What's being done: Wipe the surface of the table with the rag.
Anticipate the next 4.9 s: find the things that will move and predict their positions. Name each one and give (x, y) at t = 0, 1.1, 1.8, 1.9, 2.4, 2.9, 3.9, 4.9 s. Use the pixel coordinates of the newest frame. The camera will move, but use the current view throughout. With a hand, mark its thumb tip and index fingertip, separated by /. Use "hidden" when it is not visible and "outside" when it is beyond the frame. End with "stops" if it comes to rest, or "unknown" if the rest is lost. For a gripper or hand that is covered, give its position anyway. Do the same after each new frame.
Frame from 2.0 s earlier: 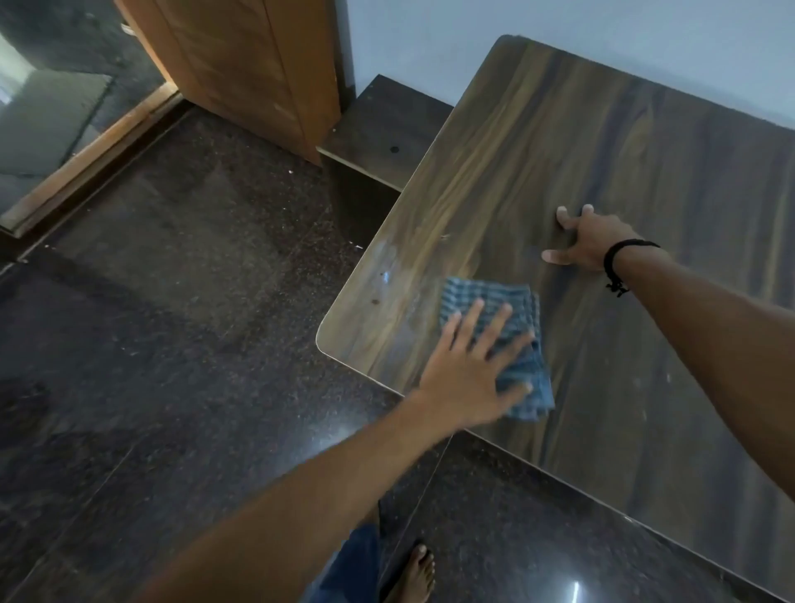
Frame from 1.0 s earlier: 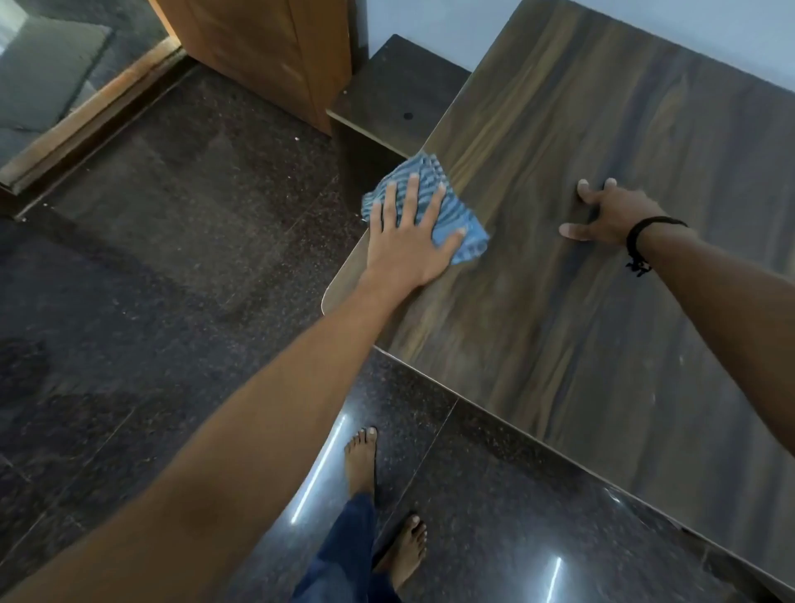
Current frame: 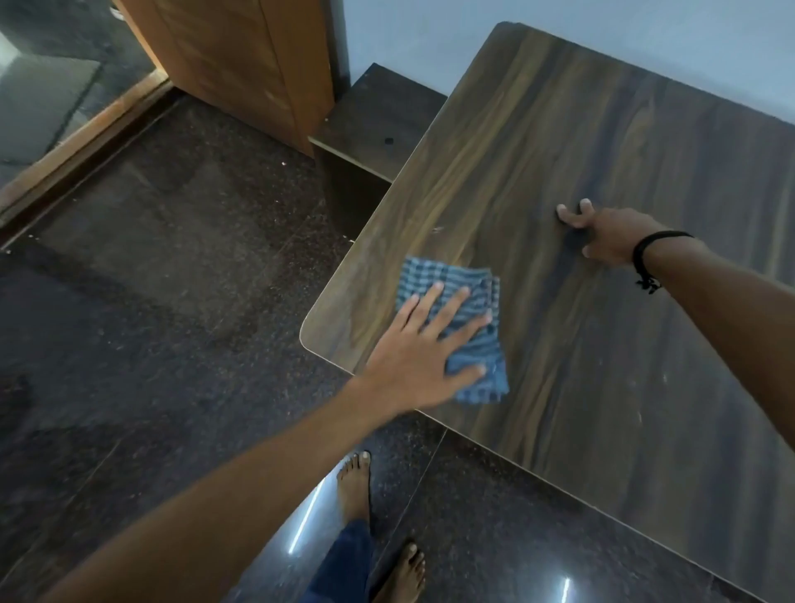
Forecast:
blue striped rag: (455, 326) (406, 344) (384, 339) (369, 282) (365, 340) (410, 216) (483, 109) (510, 66)
left hand: (485, 365)/(486, 312) (445, 378)/(430, 320) (421, 363)/(409, 311) (407, 301)/(390, 252) (403, 369)/(381, 313) (432, 231)/(414, 190) (511, 120)/(491, 89) (530, 74)/(514, 47)
right hand: (595, 244)/(559, 204) (532, 262)/(557, 209) (532, 262)/(555, 211) (531, 263)/(553, 212) (536, 261)/(558, 211) (537, 260)/(561, 209) (541, 261)/(558, 211) (536, 268)/(563, 201)

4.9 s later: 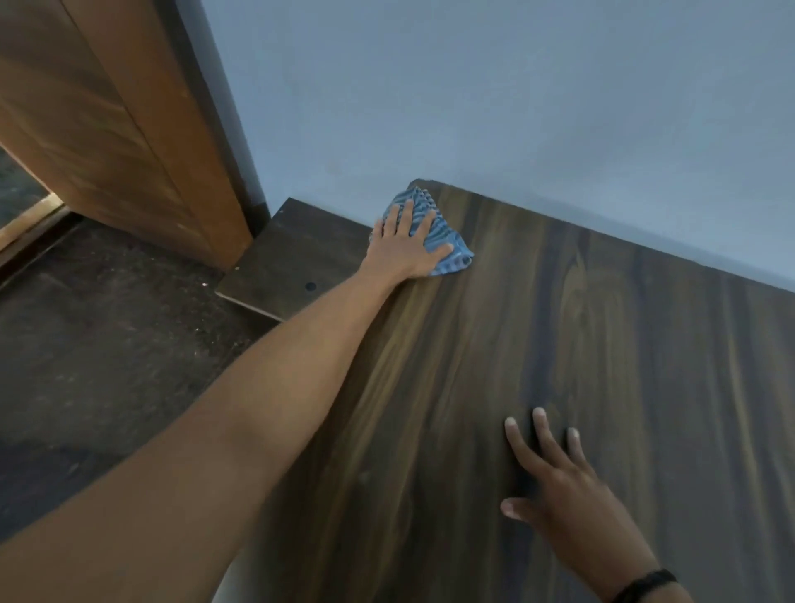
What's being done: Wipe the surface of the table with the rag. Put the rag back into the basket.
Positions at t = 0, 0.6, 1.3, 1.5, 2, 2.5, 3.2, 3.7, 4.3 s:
blue striped rag: (426, 233) (394, 300) (371, 488) (384, 474) outside (436, 363) outside outside (756, 441)
left hand: (449, 244)/(427, 210) (421, 320)/(400, 277) (425, 521)/(394, 450) (434, 507)/(407, 441) outside (478, 390)/(454, 342) (422, 581)/(400, 504) (420, 596)/(359, 525) (686, 466)/(709, 353)
right hand: (495, 503)/(511, 416) (500, 503)/(505, 418) (503, 502)/(507, 426) (501, 507)/(505, 428) (502, 501)/(503, 424) (549, 492)/(544, 397) outside outside outside

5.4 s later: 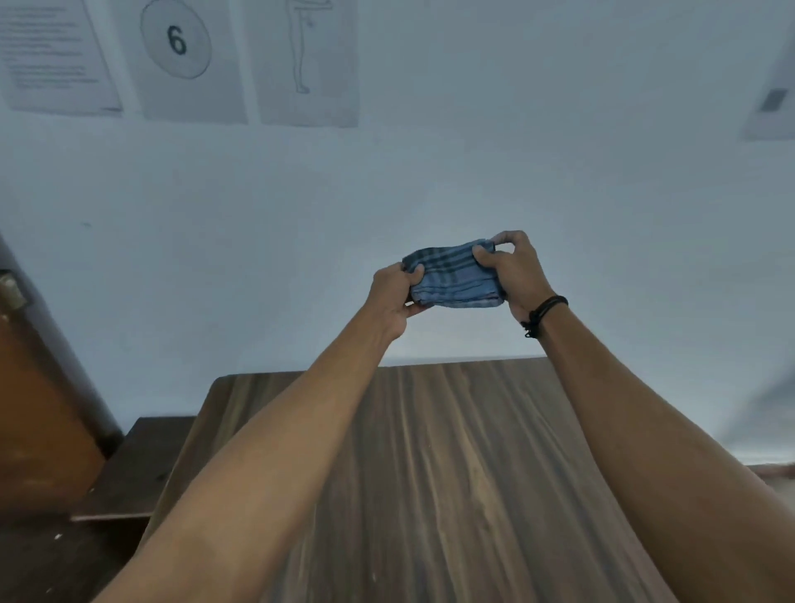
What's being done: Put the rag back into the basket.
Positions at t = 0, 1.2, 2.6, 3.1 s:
blue striped rag: (455, 276) (729, 314) (694, 475) (687, 478)
left hand: (426, 274)/(427, 267) (695, 288)/(680, 299) (672, 467)/(672, 464) (667, 471)/(668, 469)
right hand: (474, 251)/(490, 243) (747, 308)/(747, 296) (702, 477)/(702, 473) (707, 477)/(706, 472)

